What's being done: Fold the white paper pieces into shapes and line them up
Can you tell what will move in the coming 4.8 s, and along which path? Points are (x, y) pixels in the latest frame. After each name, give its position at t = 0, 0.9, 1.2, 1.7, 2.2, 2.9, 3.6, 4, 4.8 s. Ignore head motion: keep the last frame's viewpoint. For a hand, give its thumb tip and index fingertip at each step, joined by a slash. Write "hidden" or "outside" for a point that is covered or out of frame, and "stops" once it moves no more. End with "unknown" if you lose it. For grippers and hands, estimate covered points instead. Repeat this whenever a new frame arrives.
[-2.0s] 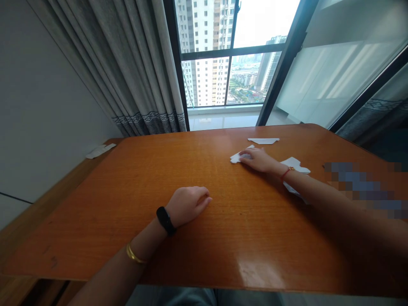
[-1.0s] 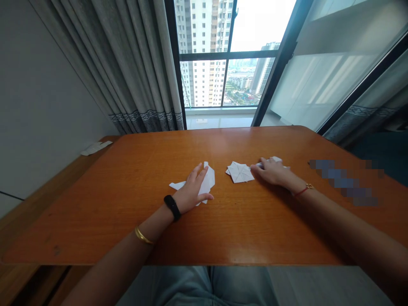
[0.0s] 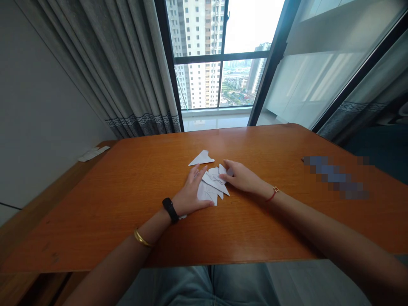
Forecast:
pile of folded white papers: (209, 186) (208, 180) (209, 181) (212, 181) (208, 178) (205, 176) (158, 155) stops
left hand: (215, 207)/(208, 168) (210, 207)/(190, 159) (205, 181)/(196, 152) (216, 185)/(210, 157) (204, 196)/(203, 162) (214, 182)/(213, 162) (173, 154)/(168, 148) (194, 163)/(192, 155) (216, 201)/(216, 203)
right hand: (220, 176)/(219, 163) (226, 211)/(214, 181) (224, 184)/(223, 174) (228, 204)/(219, 172) (222, 202)/(219, 169) (213, 200)/(214, 166) (219, 190)/(217, 169) (220, 186)/(218, 180) (218, 199)/(215, 199)

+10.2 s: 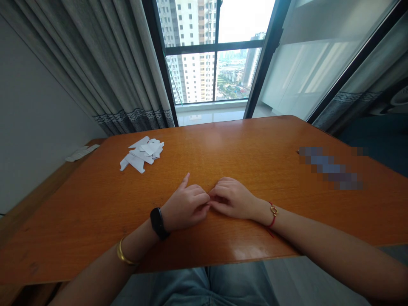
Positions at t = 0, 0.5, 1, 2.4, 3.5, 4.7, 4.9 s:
pile of folded white papers: (142, 152) (142, 152) (142, 152) (142, 152) (148, 151) (205, 172) (211, 170)
left hand: (207, 206)/(205, 208) (208, 206)/(206, 207) (206, 203)/(208, 205) (216, 204)/(210, 207) (159, 148)/(151, 144) (198, 171)/(198, 170) (202, 177)/(201, 170)
right hand: (209, 204)/(212, 202) (210, 203)/(213, 203) (209, 199)/(217, 204) (209, 199)/(223, 207) (208, 198)/(220, 205) (217, 176)/(222, 151) (223, 164)/(223, 165)

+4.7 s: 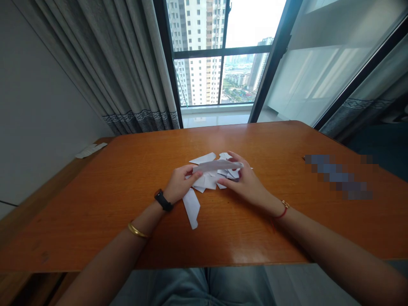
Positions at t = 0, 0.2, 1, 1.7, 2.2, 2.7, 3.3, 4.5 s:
stack of long folded white papers: (217, 166) (218, 166) (235, 178) (224, 192) (182, 170) (166, 164) (154, 161) (199, 182)
left hand: (203, 172)/(203, 172) (206, 179)/(205, 172) (186, 179)/(187, 181) (214, 190)/(210, 170) (186, 166)/(188, 164) (165, 156)/(168, 157) (151, 153)/(156, 155) (203, 174)/(206, 174)
right hand: (221, 179)/(227, 154) (227, 167)/(227, 168) (231, 167)/(226, 164) (223, 176)/(225, 177) (225, 173)/(226, 163) (199, 194)/(192, 186) (212, 176)/(208, 175) (210, 203)/(214, 181)

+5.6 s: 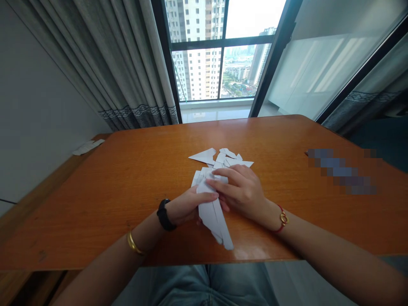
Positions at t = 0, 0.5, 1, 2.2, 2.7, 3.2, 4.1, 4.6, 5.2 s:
stack of long folded white papers: (211, 207) (206, 181) (209, 193) hidden (258, 132) stops
stack of white paper hearts: (205, 156) (205, 156) (205, 156) (205, 156) (205, 156) (204, 155) (197, 166) (206, 170) (184, 161)
left hand: (218, 190)/(224, 200) (209, 183)/(200, 160) (212, 198)/(208, 196) (208, 178)/(212, 181) (216, 192)/(221, 196) (200, 173)/(192, 157) (203, 175)/(202, 165) (212, 178)/(213, 174) (190, 169)/(189, 161)
right hand: (220, 185)/(209, 179) (218, 186)/(221, 188) (215, 196)/(219, 193) unknown

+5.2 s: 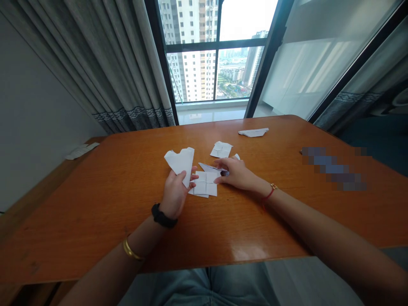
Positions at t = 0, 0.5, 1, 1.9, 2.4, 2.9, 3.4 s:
stack of white paper hearts: (182, 163) (190, 168) (202, 176) (207, 171) (214, 172) (210, 168) (264, 145)
overlapping folded white paper squares: (204, 184) (204, 184) (204, 184) (204, 184) (185, 176) stops
left hand: (188, 171)/(187, 163) (194, 177)/(193, 172) (202, 171)/(208, 183) (208, 182)/(207, 188) (212, 189)/(208, 182) (213, 186)/(213, 185) (214, 190)/(213, 185)
right hand: (214, 180)/(213, 167) (222, 161)/(225, 163) (221, 176)/(208, 176) (212, 178)/(213, 178) (215, 175)/(219, 178) (211, 176)/(214, 181) (267, 149)/(267, 149)

